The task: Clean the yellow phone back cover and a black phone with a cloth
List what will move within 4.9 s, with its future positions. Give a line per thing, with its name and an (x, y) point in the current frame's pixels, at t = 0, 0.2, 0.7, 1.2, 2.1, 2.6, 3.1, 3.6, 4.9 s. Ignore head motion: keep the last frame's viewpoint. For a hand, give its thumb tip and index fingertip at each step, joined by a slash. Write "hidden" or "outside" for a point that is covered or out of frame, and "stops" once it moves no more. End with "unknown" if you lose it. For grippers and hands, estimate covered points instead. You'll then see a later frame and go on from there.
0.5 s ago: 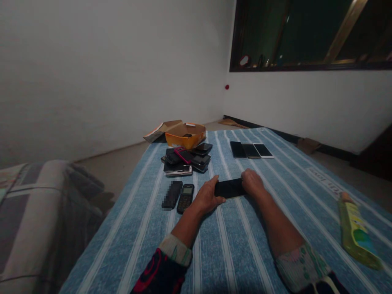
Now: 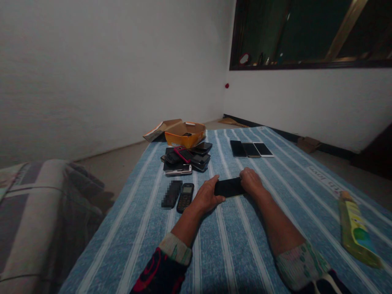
small grey-white cloth: hidden hidden hidden hidden (245, 182) (237, 187) (231, 189) (231, 186) hidden
right hand: (245, 177)/(241, 178) (246, 178)/(243, 178) (251, 185)/(247, 186) (256, 194)/(251, 197) (252, 185)/(247, 185) (240, 193)/(236, 194) (235, 194)/(230, 195) (237, 191)/(231, 192) (223, 197)/(219, 200)

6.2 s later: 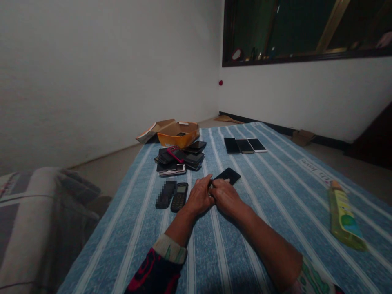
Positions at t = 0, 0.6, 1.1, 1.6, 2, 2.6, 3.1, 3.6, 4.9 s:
small grey-white cloth: hidden (230, 178) (218, 190) (230, 180) (227, 182) (217, 189) (218, 184) (217, 179) hidden
right hand: (211, 193)/(210, 195) (236, 183)/(229, 182) (223, 194)/(213, 195) (235, 180)/(231, 174) (230, 181)/(224, 177) (220, 195)/(217, 197) (220, 188)/(218, 191) (220, 182)/(217, 185) (234, 175)/(227, 175)

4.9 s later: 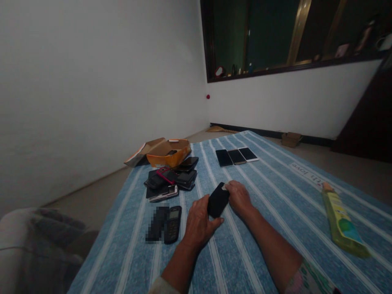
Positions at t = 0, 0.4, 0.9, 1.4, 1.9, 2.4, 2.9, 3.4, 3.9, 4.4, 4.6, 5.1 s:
smartphone with black screen and yellow back: (219, 200) (219, 199) (218, 198) (214, 189) (213, 188) (212, 194) (211, 194) (213, 198) (212, 201) stops
small grey-white cloth: hidden hidden hidden (205, 199) (202, 201) (221, 187) (207, 197) (209, 201) (215, 195) (214, 193) (217, 194) (218, 190)
left hand: (219, 219)/(211, 196) (218, 212)/(210, 197) (214, 206)/(211, 200) (209, 204)/(212, 203) (205, 204)/(208, 208) (211, 206)/(212, 213) (212, 207)/(212, 212) (206, 210)/(203, 212) (216, 219)/(207, 203) stops
right hand: (230, 191)/(223, 191) (232, 186)/(224, 182) (230, 187)/(222, 181) (210, 205)/(201, 198) (209, 206)/(198, 200) (224, 188)/(216, 182) (209, 206)/(201, 203) (209, 210)/(203, 208) (219, 201)/(212, 202) (217, 200)/(211, 199) (220, 199)/(213, 197) (221, 194)/(214, 193)

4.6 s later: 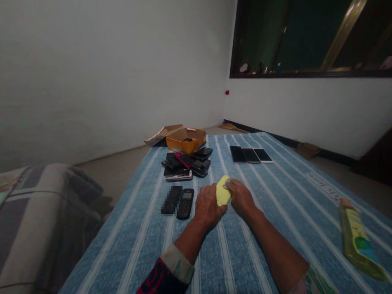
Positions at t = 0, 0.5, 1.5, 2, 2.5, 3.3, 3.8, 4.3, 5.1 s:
smartphone with black screen and yellow back: (223, 191) (224, 190) (229, 186) (230, 185) stops
left hand: (223, 206)/(218, 190) (224, 205)/(219, 189) (227, 200)/(221, 187) (228, 199)/(222, 189) (227, 199)/(222, 189) (228, 198)/(222, 187) stops
right hand: (230, 189)/(223, 187) (231, 186)/(224, 183) (230, 198)/(222, 198) (229, 199)/(220, 201) (230, 201)/(221, 203) (232, 197)/(225, 199) (230, 196)/(225, 199) (229, 197)/(222, 200) (227, 194)/(221, 195)

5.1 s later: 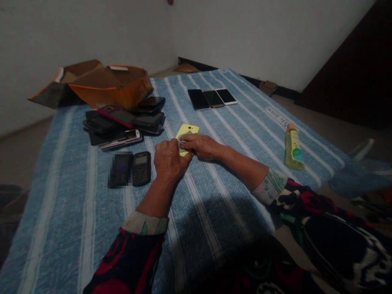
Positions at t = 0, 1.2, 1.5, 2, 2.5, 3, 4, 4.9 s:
smartphone with black screen and yellow back: (186, 138) (186, 138) (184, 138) (182, 144) (181, 146) (180, 146) (175, 133) (180, 138)
small grey-white cloth: (184, 142) (181, 138) (180, 138) (181, 138) (181, 135) (186, 135) (170, 139) (192, 126)
left hand: (190, 152)/(180, 146) (187, 153)/(179, 145) (186, 154)/(178, 145) (186, 158)/(175, 146) (184, 160)/(172, 144) (183, 159)/(173, 149) (167, 149)/(174, 156) (168, 148)/(177, 152)
right hand: (187, 150)/(180, 153) (179, 154)/(178, 156) (180, 153)/(176, 153) (184, 148)/(175, 147) (185, 143)/(177, 141) (192, 138)/(180, 134) (177, 148)/(160, 143) (194, 126)/(188, 121)

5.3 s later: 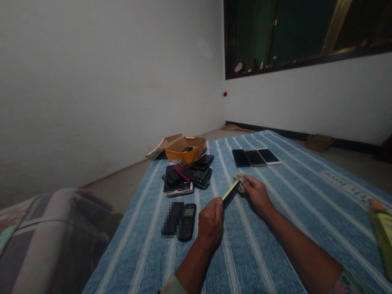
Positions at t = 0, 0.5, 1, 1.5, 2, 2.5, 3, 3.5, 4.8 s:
smartphone with black screen and yellow back: (230, 192) (231, 191) (232, 194) (234, 193) (235, 194) (235, 195) (236, 196) (237, 196) (237, 201)
small grey-white cloth: (241, 182) (241, 185) (242, 185) (242, 187) (244, 186) stops
left hand: (219, 201)/(225, 208) (224, 198)/(229, 205) (224, 200)/(230, 201) (226, 201)/(232, 203) (227, 202)/(233, 203) (228, 204)/(234, 203) (228, 204)/(233, 203) (230, 206)/(234, 204) (237, 216)/(237, 207)
right hand: (241, 182)/(238, 175) (240, 186)/(236, 177) (240, 183)/(237, 177) (240, 185)/(238, 180) (241, 184)/(239, 179) (244, 184)/(241, 179) (245, 184)/(242, 179) (248, 184)/(244, 179) (248, 185)/(242, 182)

